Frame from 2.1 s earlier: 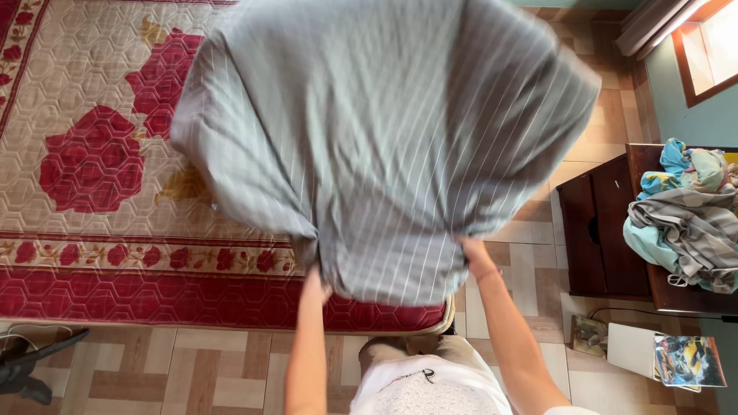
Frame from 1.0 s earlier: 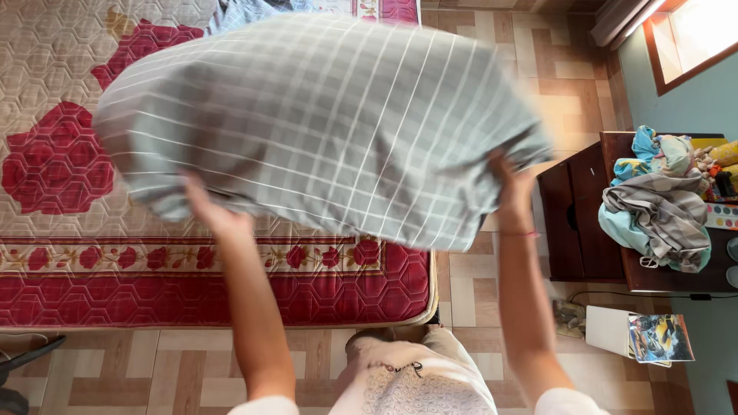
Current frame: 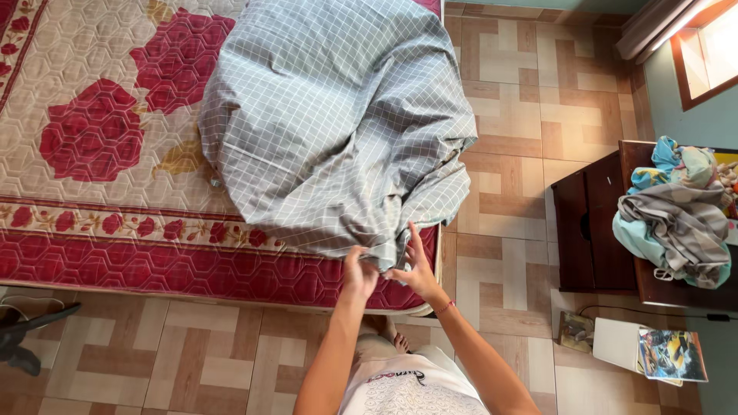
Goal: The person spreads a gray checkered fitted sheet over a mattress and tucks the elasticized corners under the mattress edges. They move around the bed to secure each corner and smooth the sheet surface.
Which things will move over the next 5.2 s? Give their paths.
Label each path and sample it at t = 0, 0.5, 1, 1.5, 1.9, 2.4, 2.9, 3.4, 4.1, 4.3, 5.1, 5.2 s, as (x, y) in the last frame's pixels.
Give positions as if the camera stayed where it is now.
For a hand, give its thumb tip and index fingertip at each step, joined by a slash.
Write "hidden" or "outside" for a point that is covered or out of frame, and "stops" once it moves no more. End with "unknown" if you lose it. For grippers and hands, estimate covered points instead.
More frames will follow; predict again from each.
gray checkered fitted sheet: (340, 127) (344, 160) (332, 189) (293, 168) (291, 166) (313, 153) (208, 41) (258, 89) (249, 85) (210, 63) (268, 132) (259, 104)
left hand: (365, 249)/(370, 243) (336, 261)/(350, 256) (265, 267)/(279, 249) (183, 239)/(194, 225) (187, 243)/(202, 234) (248, 275)/(262, 283) (48, 46)/(54, 39) (186, 185)/(193, 194) (160, 163)/(178, 164) (97, 119)/(107, 117) (137, 220)/(154, 229) (114, 189)/(131, 193)
right hand: (393, 270)/(413, 227) (432, 279)/(423, 277) (396, 330)/(409, 303) (389, 279)/(375, 257) (360, 269)/(364, 251) (350, 244)/(335, 245) (349, 35)/(354, 8) (342, 175)/(343, 157) (294, 164)/(292, 163) (280, 122)/(286, 113) (312, 217)/(312, 216) (319, 185)/(319, 184)

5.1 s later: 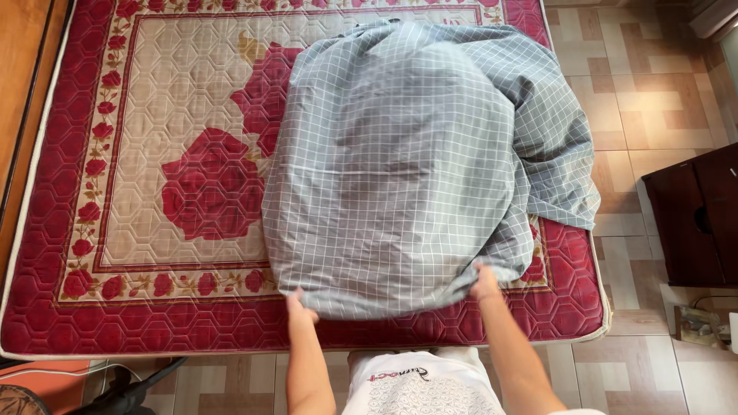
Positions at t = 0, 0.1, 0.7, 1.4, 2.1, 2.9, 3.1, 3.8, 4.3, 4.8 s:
gray checkered fitted sheet: (415, 167) (415, 142) (377, 104) (394, 115) (377, 156) (383, 156) (393, 166) (426, 205) (406, 232) (348, 288)
left hand: (296, 276)/(306, 281) (277, 248)/(286, 249) (237, 162)/(177, 172) (233, 210)/(235, 194) (292, 270)/(292, 273) (336, 257)/(352, 247) (317, 268)/(328, 257) (208, 383)/(225, 335) (288, 378)/(279, 392) outside/(241, 384)
right hand: (473, 250)/(468, 249) (483, 218)/(478, 216) (531, 171)/(534, 168) (539, 169)/(523, 164) (481, 237)/(474, 242) (371, 287)/(372, 267) (385, 290)/(384, 285) (457, 283)/(460, 281) (386, 323)/(377, 313) outside/(211, 414)

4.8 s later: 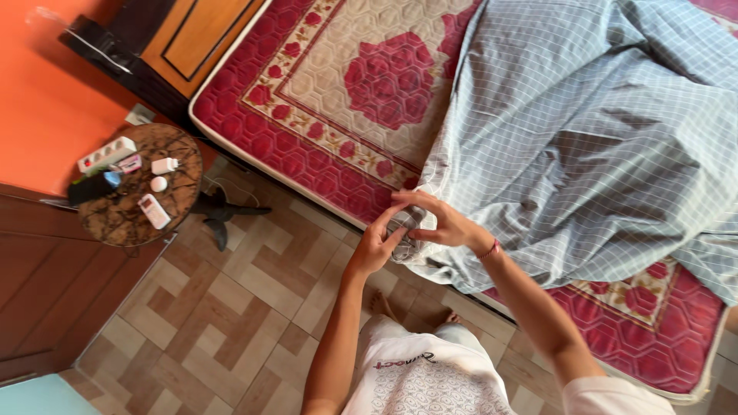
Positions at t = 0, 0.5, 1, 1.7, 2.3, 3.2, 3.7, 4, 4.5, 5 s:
gray checkered fitted sheet: (577, 150) (515, 157) (474, 144) (412, 124) (382, 108) (297, 98) (292, 91) (288, 82) (293, 76) (292, 72)
left hand: (404, 230)/(404, 199) (351, 254)/(336, 214) (268, 204)/(273, 207) (261, 173)/(267, 171) (205, 157)/(210, 158) (146, 126)/(151, 132) (153, 116)/(158, 122) (160, 108)/(168, 114) (149, 108)/(157, 115) (168, 109)/(177, 115)
right hand: (410, 234)/(395, 193) (376, 220)/(370, 213) (342, 193)/(337, 181) (315, 91)/(325, 76) (289, 71)/(289, 59) (225, 56)/(225, 53) (234, 52)/(228, 53) (229, 45)/(227, 48) (219, 71)/(221, 69) (217, 99)/(214, 87)

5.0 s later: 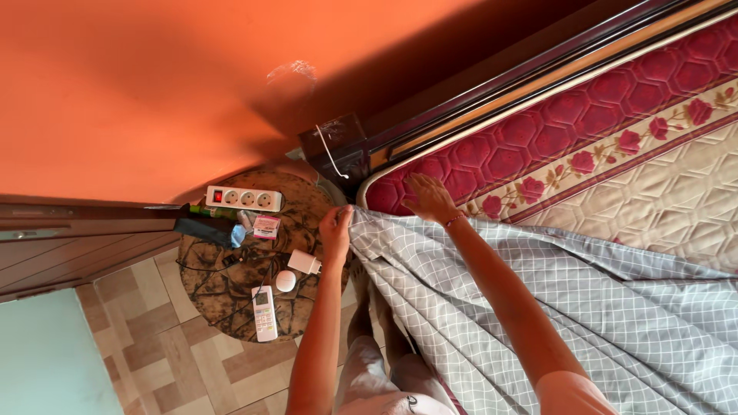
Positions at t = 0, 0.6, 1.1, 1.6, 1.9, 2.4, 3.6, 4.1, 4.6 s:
gray checkered fitted sheet: (542, 311) (525, 292) (510, 293) (525, 301) (532, 303) (530, 304) (525, 310) (524, 305) (530, 307)
red and beige floral mattress: (611, 173) (611, 173) (571, 163) (582, 165) (585, 162) (589, 165) (581, 169) stops
left hand: (348, 208)/(351, 210) (351, 200)/(355, 202) (357, 192)/(355, 189) (371, 194)/(368, 194) (369, 193)/(368, 195) (367, 195)/(358, 199) stops
right hand: (403, 202)/(407, 177) (391, 188)/(390, 168) (391, 173)/(394, 172) (393, 172)/(394, 169) (393, 173)/(393, 170) (394, 174)/(394, 171) (385, 182)/(397, 166) (380, 179)/(400, 168) (383, 176)/(401, 165)

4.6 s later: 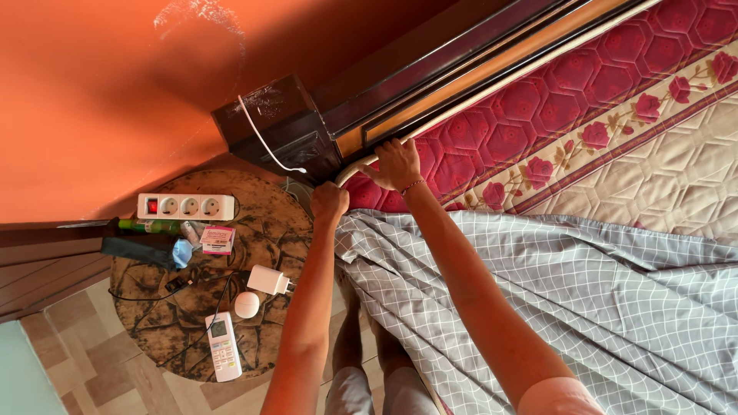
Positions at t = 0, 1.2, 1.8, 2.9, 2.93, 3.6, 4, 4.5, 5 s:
gray checkered fitted sheet: (542, 309) (536, 305) (543, 306) (534, 293) (534, 294) (533, 293) (533, 290) (531, 285) (533, 277)
red and beige floral mattress: (600, 138) (578, 143) (565, 142) (582, 139) (581, 138) (575, 137) (577, 137) (576, 133) (575, 129)
left hand: (338, 190)/(334, 193) (341, 199)/(333, 203) (354, 258)/(343, 256) (329, 185)/(332, 185) (326, 185)/(327, 188) (324, 180)/(320, 180) (323, 184)/(322, 186) (320, 185)/(322, 189) (321, 197)/(327, 202)
right hand: (359, 166)/(380, 151) (358, 156)/(381, 149) (362, 156)/(386, 157) (375, 153)/(383, 152) (375, 153)/(383, 153) (380, 155)/(387, 155) (377, 149)/(386, 154) (376, 148)/(386, 155) (378, 142)/(387, 150)

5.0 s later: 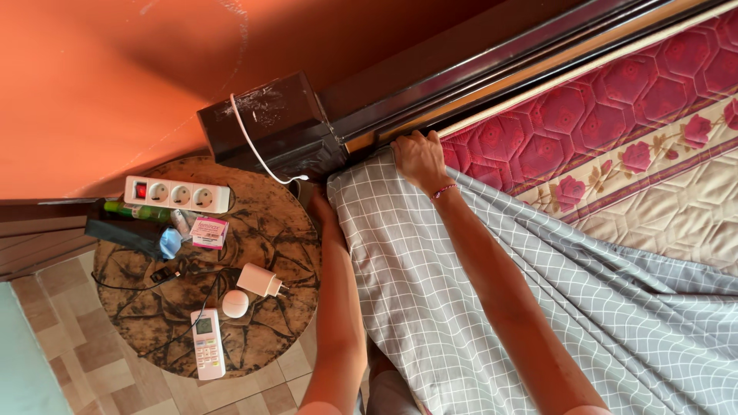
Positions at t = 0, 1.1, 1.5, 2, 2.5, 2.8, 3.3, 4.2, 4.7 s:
gray checkered fitted sheet: (542, 305) (545, 303) (551, 306) (517, 305) (518, 309) (511, 311) (524, 311) (538, 306) (545, 319)
red and beige floral mattress: (617, 156) (615, 153) (622, 156) (619, 153) (623, 157) (623, 153) (621, 156) (623, 157) (640, 165)
left hand: (325, 189)/(331, 194) (318, 181)/(321, 187) (319, 181)/(321, 187) (314, 177)/(316, 182) (316, 172)/(319, 177) (324, 183)/(333, 185) (336, 183)/(337, 185) (392, 196)/(336, 178) (390, 195)/(335, 176)
right hand: (393, 142)/(402, 151) (397, 145)/(398, 149) (393, 148)/(403, 154) (395, 155)/(409, 152) (407, 144)/(409, 146) (408, 146)/(402, 147) (403, 149)/(399, 152) (410, 156)/(393, 148) (407, 187)/(403, 158)

